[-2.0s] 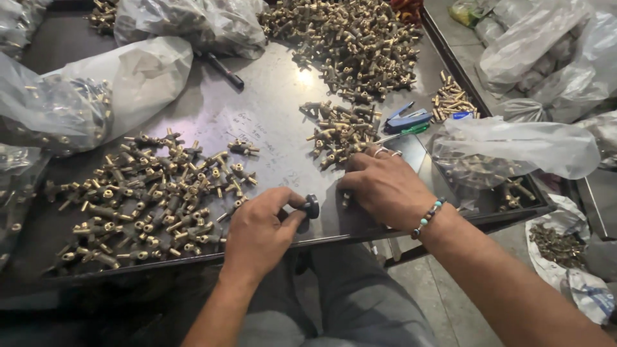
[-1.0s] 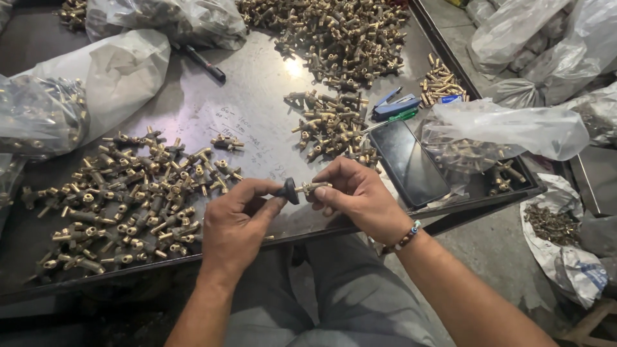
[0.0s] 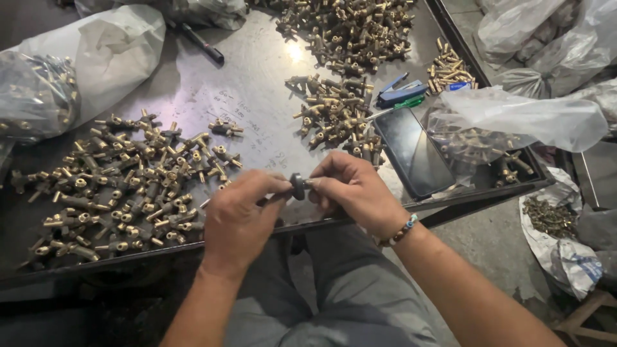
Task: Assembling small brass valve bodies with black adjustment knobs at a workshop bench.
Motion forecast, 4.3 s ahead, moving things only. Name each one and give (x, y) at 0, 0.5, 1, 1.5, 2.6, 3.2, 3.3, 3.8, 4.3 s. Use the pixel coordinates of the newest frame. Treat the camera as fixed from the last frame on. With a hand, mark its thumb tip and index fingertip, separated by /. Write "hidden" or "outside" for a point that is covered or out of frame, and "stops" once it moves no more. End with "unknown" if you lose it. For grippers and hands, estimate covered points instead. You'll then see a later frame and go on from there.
black round-headed knob tool: (296, 187) (295, 197) (284, 197) (271, 173) (286, 182) (288, 181) (287, 184) (285, 179) (284, 178)
brass valve body: hidden hidden hidden (302, 177) (303, 180) (253, 153) (228, 159) stops
brass valve body: hidden hidden hidden hidden hidden hidden hidden (313, 144) (306, 175)
left hand: (285, 198)/(285, 185) (284, 205)/(280, 192) (274, 203)/(277, 189) (263, 183)/(256, 170) (275, 189)/(279, 176) (280, 191)/(276, 181) (279, 193)/(272, 183) (276, 190)/(272, 179) (275, 186)/(273, 172)
right hand: (315, 181)/(315, 182) (291, 127)/(290, 98) (292, 97)/(295, 97) (306, 186)/(303, 174) (308, 186)/(303, 174) (301, 133)/(292, 108) (307, 135)/(296, 115) (312, 151)/(313, 140) (311, 184)/(308, 172)

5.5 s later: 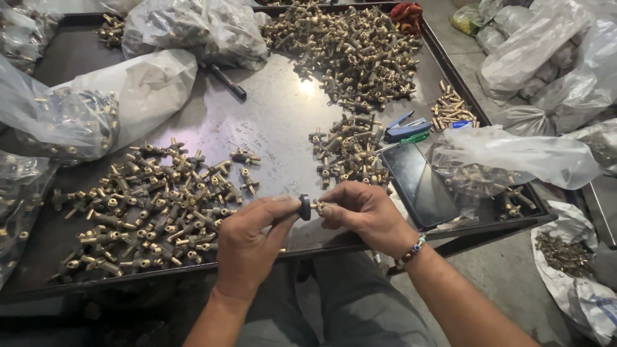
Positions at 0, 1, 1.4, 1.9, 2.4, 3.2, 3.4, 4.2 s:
black round-headed knob tool: (304, 206) (304, 211) (309, 204) (304, 206) (297, 194) (302, 206) (300, 203) (304, 209)
brass valve body: hidden hidden hidden hidden (323, 192) (316, 203) (314, 203) hidden
left hand: (296, 215)/(295, 201) (293, 207)/(298, 203) (300, 213)/(297, 202) (297, 214)/(291, 206) (290, 203)/(286, 191) (291, 207)/(296, 202) (290, 206)/(293, 198) (298, 216)/(294, 208)
right hand: (327, 210)/(323, 205) (321, 221)/(320, 209) (335, 195)/(331, 198) (314, 178)/(326, 167) (334, 196)/(330, 186) (319, 212)/(314, 204) (320, 203)/(321, 211) (299, 144)/(314, 133)

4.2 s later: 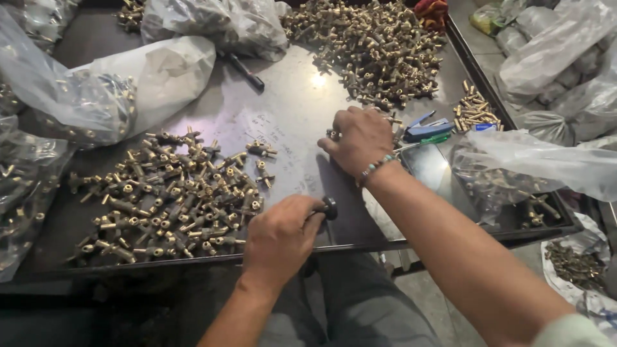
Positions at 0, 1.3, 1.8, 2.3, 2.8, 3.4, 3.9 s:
black round-headed knob tool: (329, 208) (332, 194) (327, 192) (324, 199) (321, 194) (329, 197) (326, 193)
brass valve body: hidden (342, 195) (342, 193) (338, 199) (335, 196) (339, 197) (353, 182)
left hand: (322, 215)/(318, 207) (324, 204)/(320, 192) (319, 200)/(314, 187) (313, 200)/(314, 192) (312, 203)/(311, 192) (319, 208)/(319, 194) (319, 205)/(315, 194)
right hand: (322, 140)/(338, 129) (351, 200)/(348, 190) (355, 183)/(347, 189) (350, 198)/(342, 195) (343, 193)/(335, 192) (346, 186)/(341, 203) (358, 174)/(352, 184)

